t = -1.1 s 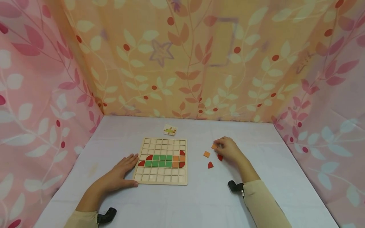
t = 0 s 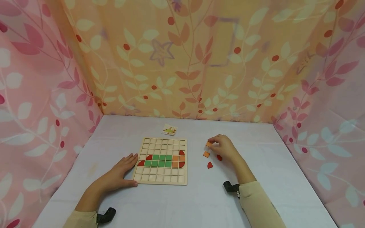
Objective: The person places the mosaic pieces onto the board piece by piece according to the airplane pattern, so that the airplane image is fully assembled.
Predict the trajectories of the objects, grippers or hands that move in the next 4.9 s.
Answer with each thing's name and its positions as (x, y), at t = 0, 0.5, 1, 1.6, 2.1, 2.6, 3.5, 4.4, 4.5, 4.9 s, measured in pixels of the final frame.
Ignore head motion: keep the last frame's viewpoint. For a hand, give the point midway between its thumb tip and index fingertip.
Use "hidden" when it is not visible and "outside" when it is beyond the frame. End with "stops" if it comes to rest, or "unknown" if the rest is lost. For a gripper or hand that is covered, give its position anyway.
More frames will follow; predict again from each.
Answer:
orange square tile: (209, 144) (198, 143) (184, 142) (170, 146) (162, 149) (162, 151) stops
right hand: (208, 144) (197, 143) (182, 142) (168, 146) (160, 148) (159, 150) (161, 152) (175, 149) (181, 149) (197, 150)

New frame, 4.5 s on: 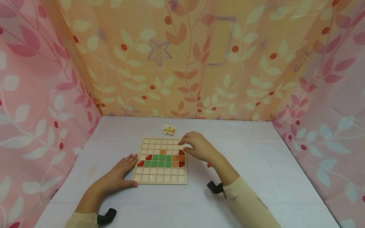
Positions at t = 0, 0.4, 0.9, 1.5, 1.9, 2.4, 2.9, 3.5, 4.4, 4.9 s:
red quarter-circle tile: (219, 156) (219, 156) (219, 156) (219, 156) (219, 156) (219, 157) (219, 157) (219, 158) (207, 151) (195, 146)
right hand: (180, 148) (196, 150) (213, 152) (219, 155) (219, 157) (218, 158) (218, 159) (218, 159) (206, 153) (194, 147)

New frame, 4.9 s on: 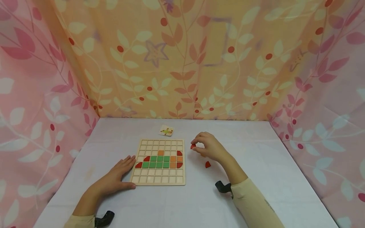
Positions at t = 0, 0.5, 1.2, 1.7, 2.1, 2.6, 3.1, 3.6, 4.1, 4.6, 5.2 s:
red quarter-circle tile: (193, 146) (181, 142) (167, 145) (162, 147) stops
right hand: (192, 148) (179, 144) (164, 146) (160, 147) (158, 148) (158, 148) (158, 148) (159, 148) (163, 146) (176, 143) (192, 147)

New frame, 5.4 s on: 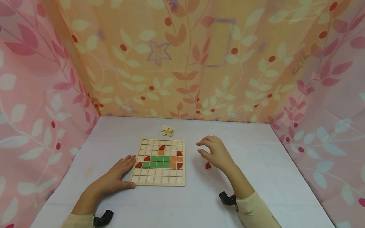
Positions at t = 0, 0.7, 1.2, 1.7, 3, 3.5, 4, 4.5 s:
orange square tile: (205, 155) (205, 155) (204, 155) (204, 155) (198, 153) (191, 153) (179, 155) (168, 159)
right hand: (197, 149) (202, 151) (203, 154) (203, 156) (197, 153) (190, 154) (178, 156) (165, 160)

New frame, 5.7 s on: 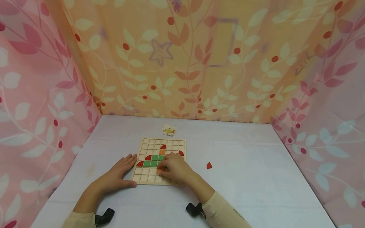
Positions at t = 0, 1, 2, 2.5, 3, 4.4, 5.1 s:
right hand: (157, 173) (156, 174) (187, 156) (206, 160) (209, 163) (207, 168) (207, 167)

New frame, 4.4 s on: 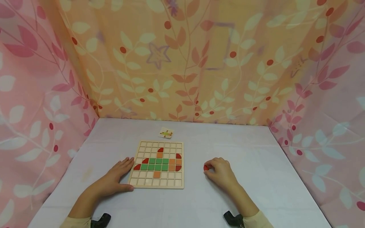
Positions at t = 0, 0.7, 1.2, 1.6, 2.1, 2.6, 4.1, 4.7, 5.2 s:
red quarter-circle tile: (206, 168) (205, 167) (200, 166) (193, 163) (180, 163) (165, 168) (156, 181) stops
right hand: (204, 171) (204, 170) (199, 168) (193, 166) (179, 165) (163, 171) (153, 184) stops

